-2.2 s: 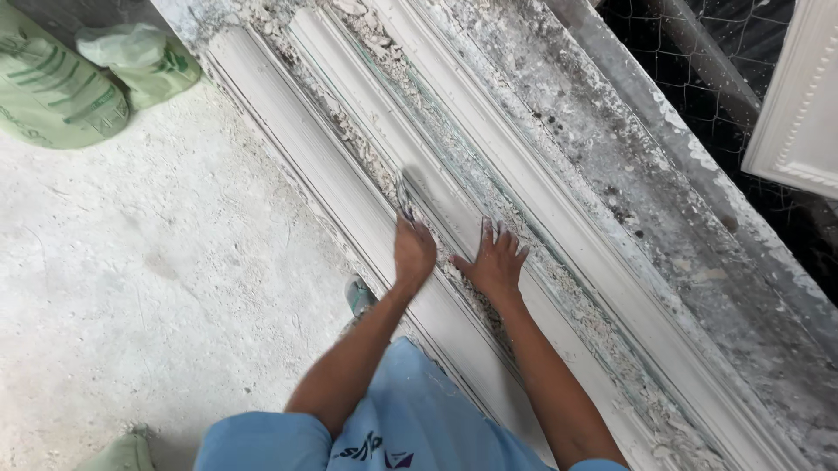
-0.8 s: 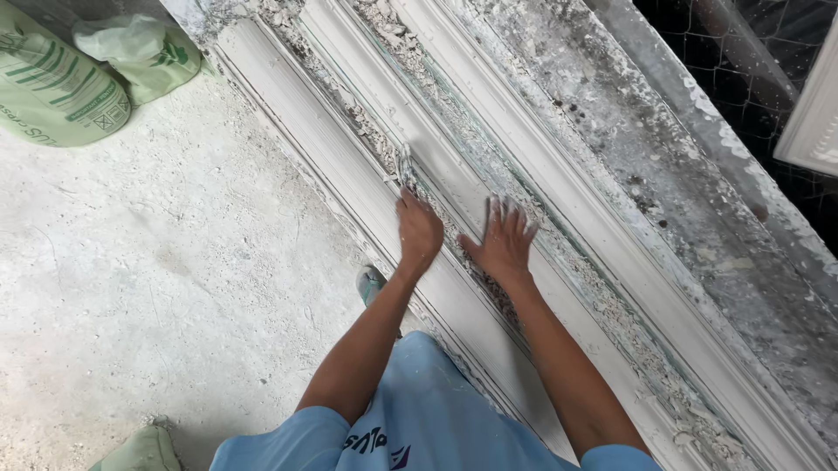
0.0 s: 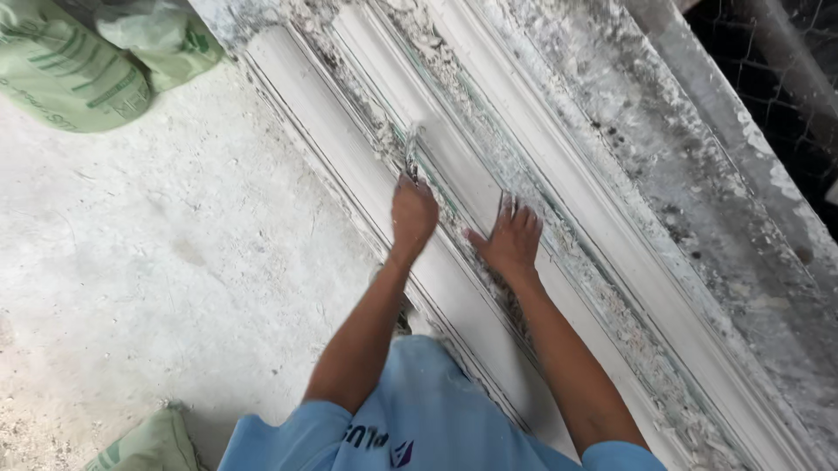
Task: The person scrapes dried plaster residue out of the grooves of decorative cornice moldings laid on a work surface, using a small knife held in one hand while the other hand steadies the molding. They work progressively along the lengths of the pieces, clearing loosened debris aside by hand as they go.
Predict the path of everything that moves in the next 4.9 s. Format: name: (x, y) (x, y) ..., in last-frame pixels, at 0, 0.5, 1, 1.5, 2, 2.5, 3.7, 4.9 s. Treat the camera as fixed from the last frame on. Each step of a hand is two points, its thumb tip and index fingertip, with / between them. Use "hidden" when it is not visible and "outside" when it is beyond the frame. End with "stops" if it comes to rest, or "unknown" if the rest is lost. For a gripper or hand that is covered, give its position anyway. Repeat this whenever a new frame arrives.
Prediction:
small scraping knife: (411, 162) (412, 178) (423, 152) (426, 159) (419, 185) (412, 167) (382, 157) (439, 200)
left hand: (423, 181)/(408, 173) (430, 207)/(404, 185) (449, 182)/(420, 165) (446, 170)/(414, 155) (436, 209)/(413, 193) (410, 165)/(392, 153) (397, 168)/(372, 144) (409, 205)/(425, 205)
right hand: (464, 233)/(510, 192) (465, 239)/(511, 193) (465, 240)/(512, 197) (465, 241)/(511, 197) (462, 236)/(508, 189) (451, 217)/(493, 174) (449, 215)/(495, 172) (501, 371)/(557, 391)

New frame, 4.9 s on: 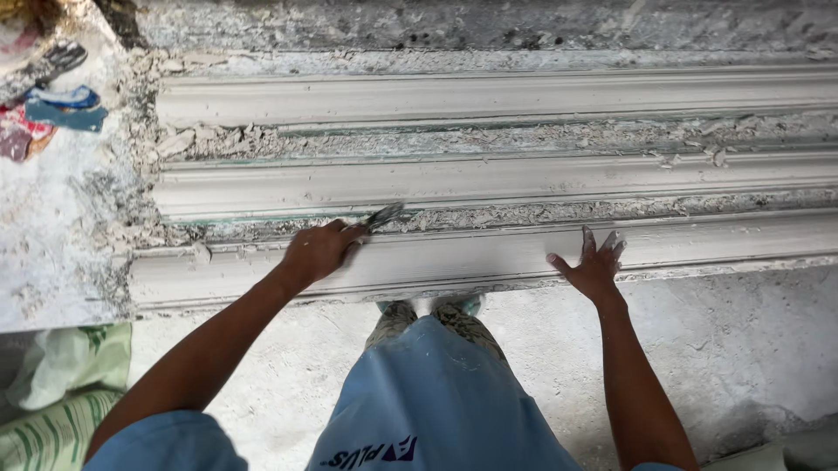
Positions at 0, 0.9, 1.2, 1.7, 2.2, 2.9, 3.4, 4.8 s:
small scraping knife: (376, 220) (517, 210) (514, 213) (561, 210) (541, 211) (591, 207) (577, 210) (590, 208)
left hand: (364, 247)/(372, 234) (505, 230)/(510, 223) (503, 232)/(506, 225) (542, 233)/(550, 219) (535, 229)/(539, 218) (574, 229)/(586, 217) (565, 233)/(571, 219) (592, 225)/(596, 209)
right hand: (544, 257)/(587, 222) (539, 253)/(586, 218) (539, 256)/(583, 219) (535, 263)/(573, 230) (664, 241)/(708, 213) (663, 243)/(707, 217) (665, 244)/(709, 217) (752, 241)/(788, 209)

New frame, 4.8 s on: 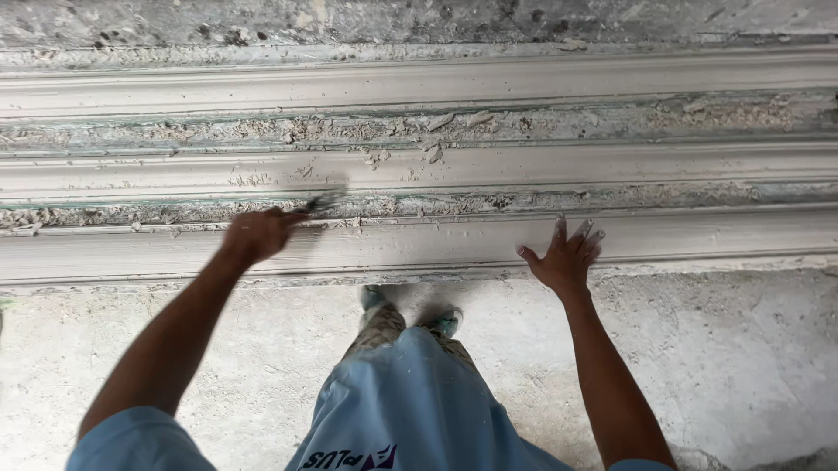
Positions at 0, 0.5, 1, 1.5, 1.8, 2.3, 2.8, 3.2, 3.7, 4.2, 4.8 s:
small scraping knife: (310, 207) (383, 211) (524, 204) (495, 203) (559, 202) (616, 201) (618, 192) (622, 195) (600, 200) (630, 204) (591, 206)
left hand: (310, 224)/(325, 208) (367, 225)/(383, 212) (505, 223)/(508, 216) (476, 220)/(487, 210) (537, 216)/(543, 207) (596, 220)/(606, 210) (601, 208)/(609, 201) (596, 214)/(610, 203) (585, 215)/(596, 205) (625, 222)/(630, 214) (588, 222)/(592, 212)
right hand: (519, 249)/(565, 214) (518, 253)/(560, 218) (518, 252)/(562, 219) (513, 253)/(555, 221) (584, 246)/(619, 217) (624, 246)/(660, 218) (626, 248)/(662, 221) (627, 252)/(659, 225) (745, 206)/(770, 188) (795, 197)/(817, 186) (791, 206)/(812, 188)

